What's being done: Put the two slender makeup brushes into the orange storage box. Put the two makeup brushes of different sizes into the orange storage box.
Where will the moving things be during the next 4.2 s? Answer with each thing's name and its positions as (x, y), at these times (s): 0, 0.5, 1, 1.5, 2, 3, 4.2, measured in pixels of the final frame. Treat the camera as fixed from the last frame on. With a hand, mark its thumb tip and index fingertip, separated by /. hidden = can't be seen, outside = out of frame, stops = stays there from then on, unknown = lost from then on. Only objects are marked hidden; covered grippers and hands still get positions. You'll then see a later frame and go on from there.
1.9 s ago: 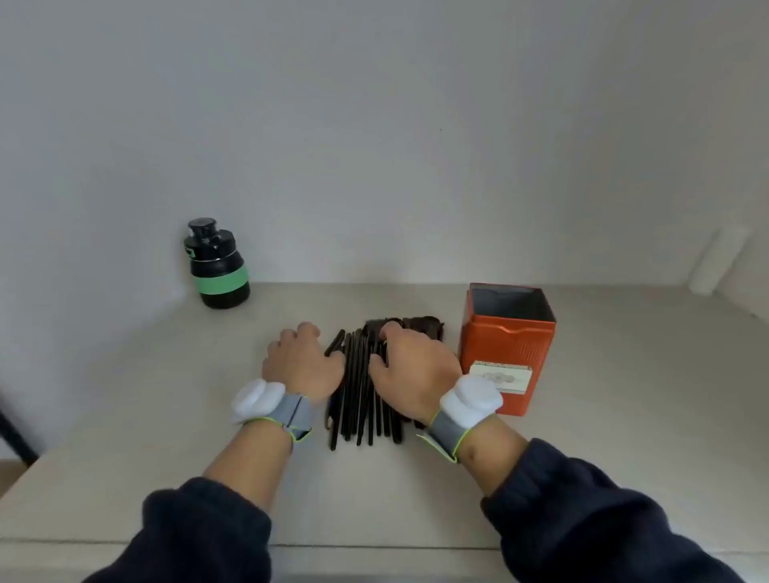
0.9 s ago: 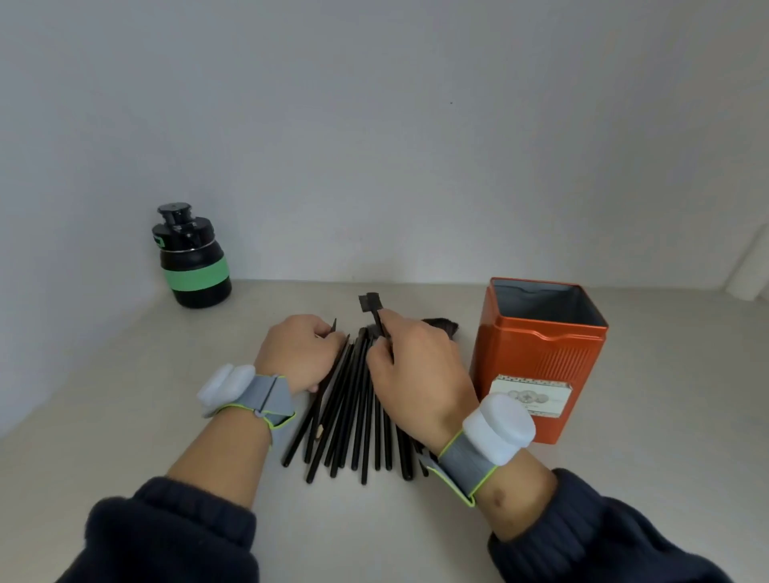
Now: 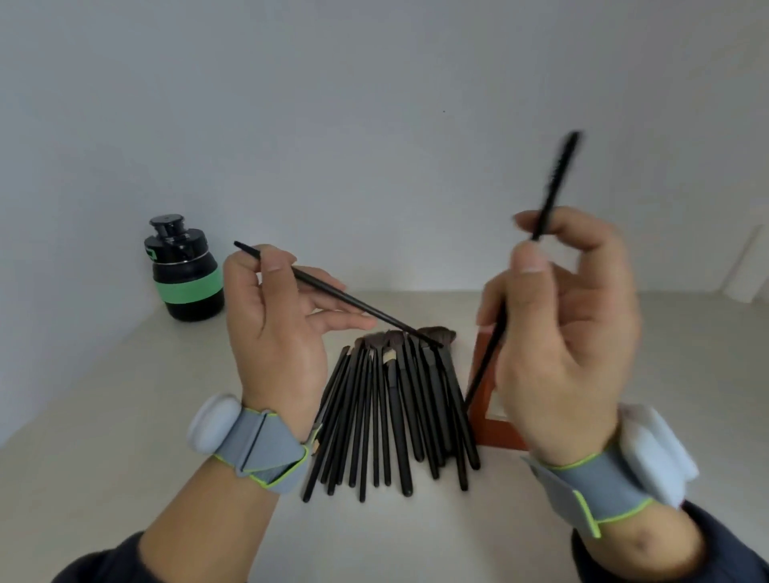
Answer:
black eyebrow comb brush: (517, 274) (717, 257) (570, 280) (532, 291) (502, 293) stops
slender fine-tipped black brush: (336, 295) (420, 272) (465, 284) hidden hidden hidden hidden
foundation brush with cream and dark bristles: (398, 415) (398, 415) (398, 415) (398, 415) (398, 415) (398, 413) (409, 352)
left hand: (269, 251)/(293, 267) (351, 240)/(377, 247) (475, 282)/(477, 257) (484, 297)/(502, 283) (411, 293)/(419, 279) (353, 367)/(340, 375) (355, 304)/(364, 316)
right hand: (535, 245)/(538, 220) (742, 231)/(722, 226) (550, 283)/(543, 239) (531, 296)/(508, 303) (554, 296)/(527, 286) (386, 404)/(396, 399) (398, 356)/(386, 356)

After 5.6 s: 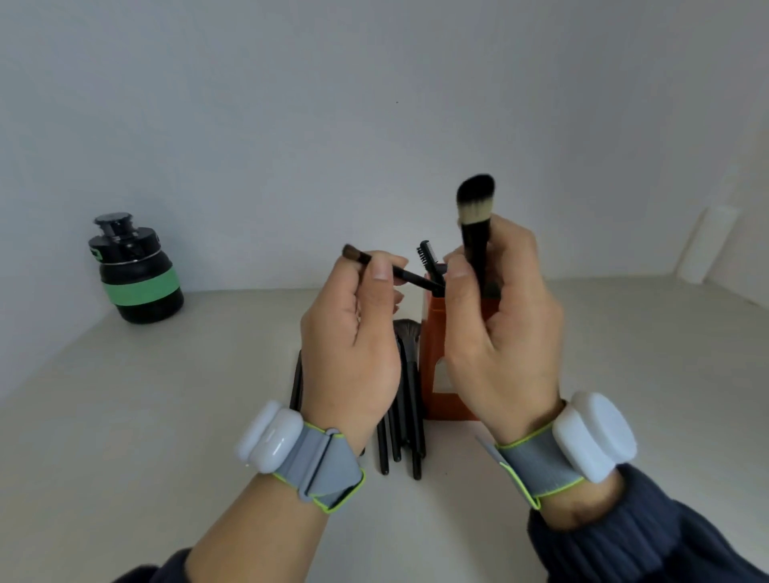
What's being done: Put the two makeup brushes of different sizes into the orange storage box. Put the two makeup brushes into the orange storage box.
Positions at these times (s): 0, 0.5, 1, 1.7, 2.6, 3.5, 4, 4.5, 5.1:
foundation brush with cream and dark bristles: (478, 267) (464, 269) (442, 279) stops
small brown-tipped black brush: (402, 274) (400, 277) (419, 281) (429, 283) (429, 283) (429, 283) (429, 283) (429, 283) hidden
black double-pointed makeup pencil: (297, 416) (297, 416) (297, 416) (297, 416) (305, 409) (291, 377) (302, 319) (279, 267) (403, 289)
long brush with rounded brown bristles: hidden hidden hidden hidden hidden (372, 353) (374, 304) (593, 220) (491, 252)
left hand: (375, 260)/(402, 262) (397, 266)/(379, 241) (409, 277)/(428, 259) (326, 324)/(326, 308) (327, 374)/(324, 336) (305, 338)/(315, 339) (311, 271)/(324, 266) (243, 237)/(264, 247) (399, 254)/(403, 263)
right hand: (463, 258)/(462, 219) (452, 266)/(444, 238) (446, 277)/(425, 271) (378, 337)/(361, 330) (356, 406)/(356, 385) (372, 384)/(370, 334) (368, 308)/(361, 326) (519, 257)/(542, 221) (482, 247)/(461, 251)

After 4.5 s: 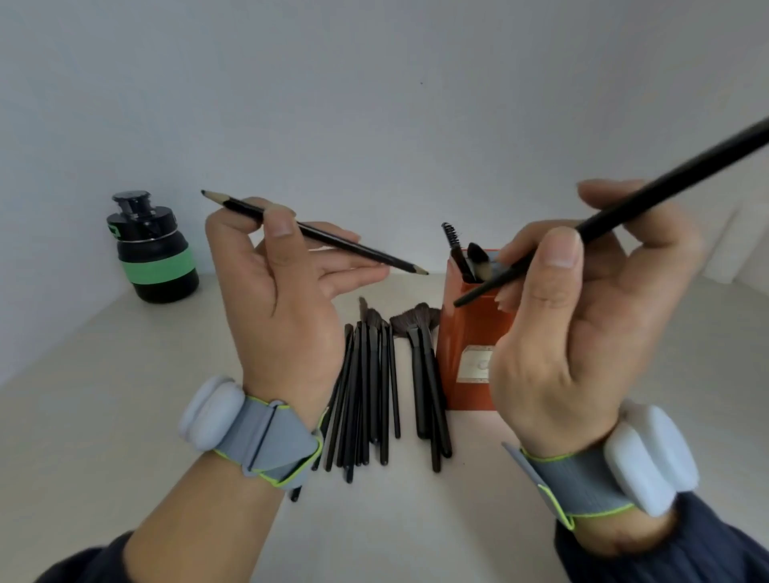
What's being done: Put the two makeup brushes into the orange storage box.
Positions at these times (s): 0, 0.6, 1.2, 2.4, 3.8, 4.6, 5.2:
black double-pointed makeup pencil: (315, 233) (458, 260) (485, 251) hidden hidden hidden hidden
long brush with rounded brown bristles: (643, 201) (527, 236) (516, 235) hidden (481, 259) stops
slim brown-tipped eyeshadow brush: hidden hidden hidden hidden (334, 385) (332, 372) (346, 298)
flat black concealer brush: hidden hidden hidden hidden (384, 398) (403, 342) (452, 255)
left hand: (269, 210)/(289, 220) (429, 233)/(433, 243) (458, 258)/(464, 240) (420, 271)/(428, 260) (350, 344)/(344, 341) (342, 336)/(339, 340) (336, 260)/(342, 256)
right hand: (565, 236)/(596, 196) (521, 227)/(495, 232) (505, 232)/(489, 241) (505, 278)/(481, 254) (370, 400)/(386, 385) (395, 349)/(392, 312) (453, 264)/(440, 274)

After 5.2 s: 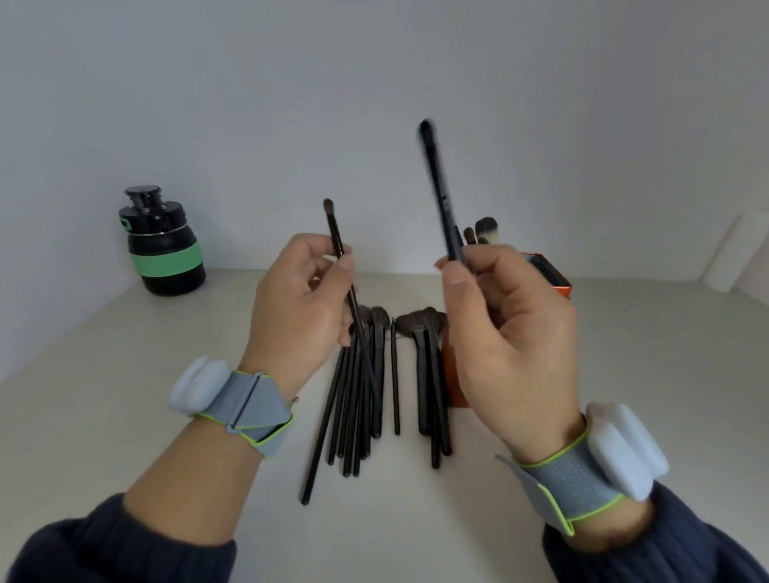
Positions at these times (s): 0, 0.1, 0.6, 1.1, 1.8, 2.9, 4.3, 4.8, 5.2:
slim brown-tipped eyeshadow brush: (352, 295) (357, 286) (362, 229) (431, 249) (451, 252) hidden hidden hidden hidden
flat black concealer brush: (455, 255) (504, 237) (653, 207) (535, 225) (510, 241) hidden hidden hidden hidden
small angled black brush: (324, 421) (324, 421) (324, 421) (324, 421) (324, 421) (324, 421) (321, 425) (316, 412) (312, 406)
thin black detail brush: (395, 379) (395, 379) (395, 379) (395, 379) (395, 379) (395, 379) (401, 377) (404, 359) (394, 317)
left hand: (343, 257)/(348, 254) (337, 244)/(340, 247) (318, 209)/(321, 212) (401, 228)/(427, 241) (437, 232)/(460, 239) (387, 292)/(389, 285) (347, 370)/(336, 361) (340, 345)/(332, 356) (341, 339)/(335, 345)
right hand: (457, 263)/(444, 273) (501, 245)/(486, 245) (644, 213)/(634, 198) (533, 226)/(501, 247) (504, 236)/(488, 253) (465, 286)/(448, 269) (403, 397)/(405, 370) (408, 383)/(410, 373) (391, 315)/(389, 338)

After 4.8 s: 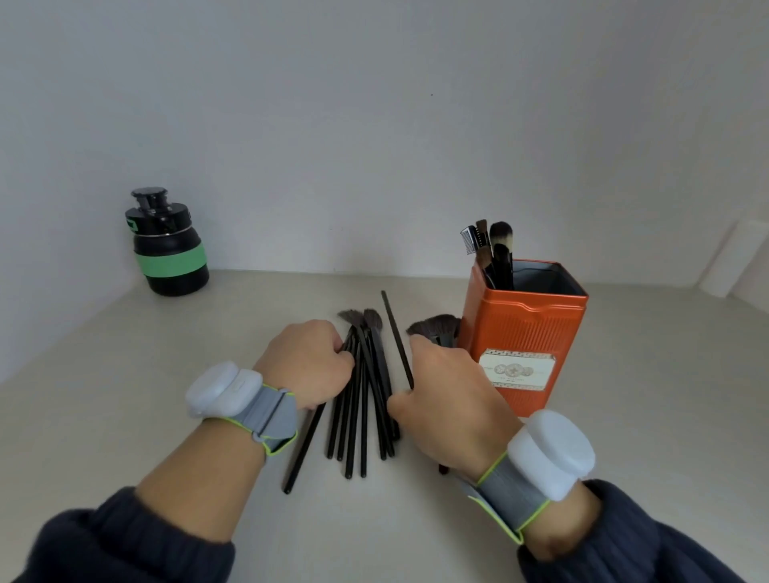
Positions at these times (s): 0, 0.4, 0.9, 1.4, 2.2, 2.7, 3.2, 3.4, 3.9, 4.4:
small angled black brush: (318, 411) (314, 405) (370, 312) (372, 247) (497, 268) (499, 275) hidden hidden hidden hidden
thin black detail brush: (405, 361) (396, 319) (521, 236) (655, 220) (541, 246) (531, 259) hidden hidden hidden hidden
left hand: (342, 346)/(334, 357) (342, 340)/(337, 346) (376, 283)/(384, 285) (291, 208)/(311, 221) (472, 252)/(480, 243) (490, 273)/(497, 284) (437, 272)/(447, 264) (387, 301)/(393, 291) (352, 363)/(350, 342) (350, 358)/(340, 362)
right hand: (408, 384)/(411, 374) (393, 317)/(391, 339) (525, 237)/(492, 238) (643, 228)/(622, 215) (534, 239)/(518, 247) (523, 264)/(500, 247) (534, 280)/(504, 257) (453, 301)/(429, 294) (372, 381)/(373, 368) (398, 380)/(402, 378)

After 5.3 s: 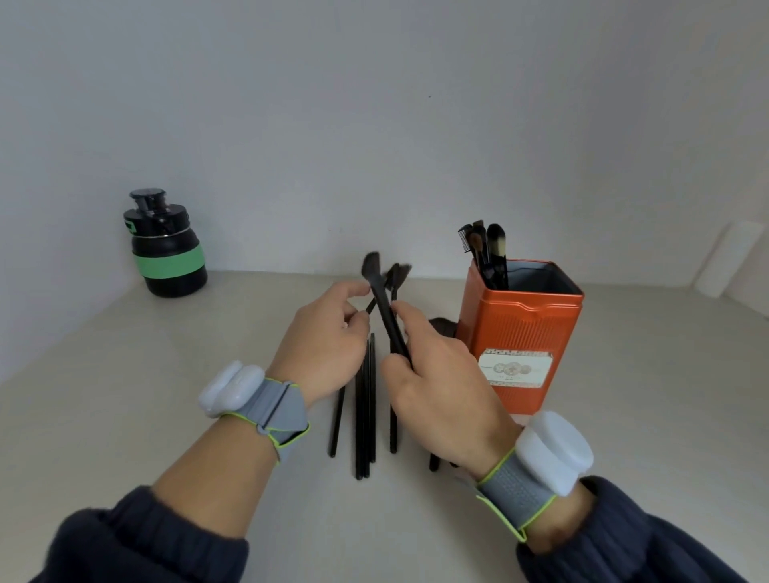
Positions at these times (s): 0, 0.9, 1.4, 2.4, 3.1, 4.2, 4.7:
large angled black blush brush: (398, 339) (416, 322) (566, 197) (529, 242) (509, 252) (485, 263) (485, 263)
black mascara spoolie wand: (358, 325) (368, 302) (367, 245) (464, 260) (470, 256) hidden hidden
slim black fan brush: (393, 355) (405, 404) stops
left hand: (361, 308)/(371, 285) (371, 293)/(387, 279) (359, 227)/(366, 231) (478, 263)/(476, 253) (476, 268)/(469, 219) (362, 316)/(356, 299) (360, 354)/(345, 328)
right hand: (392, 356)/(377, 311) (407, 322)/(394, 309) (563, 237)/(530, 231) (515, 243)/(509, 258) (505, 260)/(496, 239) (431, 316)/(408, 311) (376, 386)/(380, 368)

